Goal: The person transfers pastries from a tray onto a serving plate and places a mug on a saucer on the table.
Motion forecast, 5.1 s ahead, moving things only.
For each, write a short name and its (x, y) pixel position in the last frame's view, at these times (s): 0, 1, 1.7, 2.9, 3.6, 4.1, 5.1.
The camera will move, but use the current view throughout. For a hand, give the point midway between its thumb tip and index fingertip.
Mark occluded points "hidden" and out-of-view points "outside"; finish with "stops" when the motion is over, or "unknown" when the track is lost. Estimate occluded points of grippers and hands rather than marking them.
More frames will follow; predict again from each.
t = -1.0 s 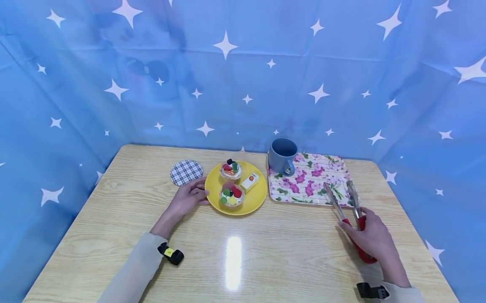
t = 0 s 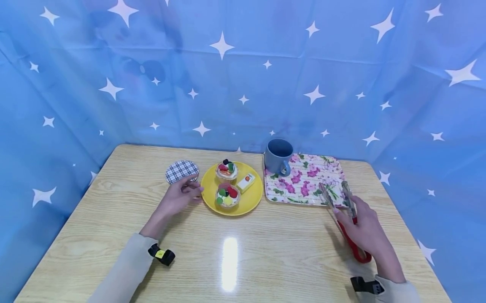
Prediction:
left hand: (205, 181) (188, 166) (184, 167) (184, 174) stops
right hand: (348, 202) (324, 183) (310, 174) (294, 166) (288, 166) (290, 167) (291, 163)

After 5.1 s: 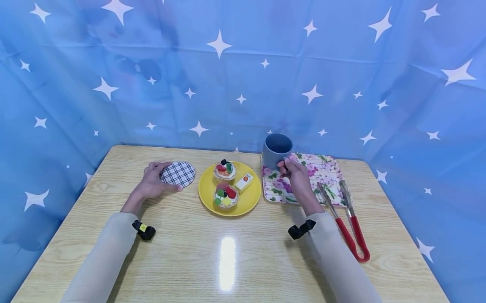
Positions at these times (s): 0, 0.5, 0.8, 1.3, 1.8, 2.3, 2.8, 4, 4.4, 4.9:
blue mug: (276, 151) (273, 149) (268, 150) (258, 148) (246, 144) (230, 142) (212, 141) (184, 153) (180, 156) (177, 160)
right hand: (289, 163) (286, 162) (281, 162) (271, 161) (259, 157) (244, 155) (225, 155) (195, 163) (190, 166) (186, 171)

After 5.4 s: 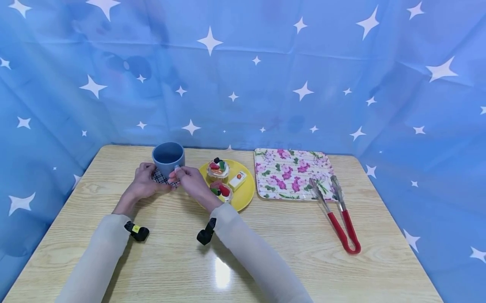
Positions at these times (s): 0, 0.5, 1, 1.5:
left hand: (172, 175) (172, 175) (168, 170) (167, 166)
right hand: (179, 173) (179, 178) (184, 171) (205, 167)

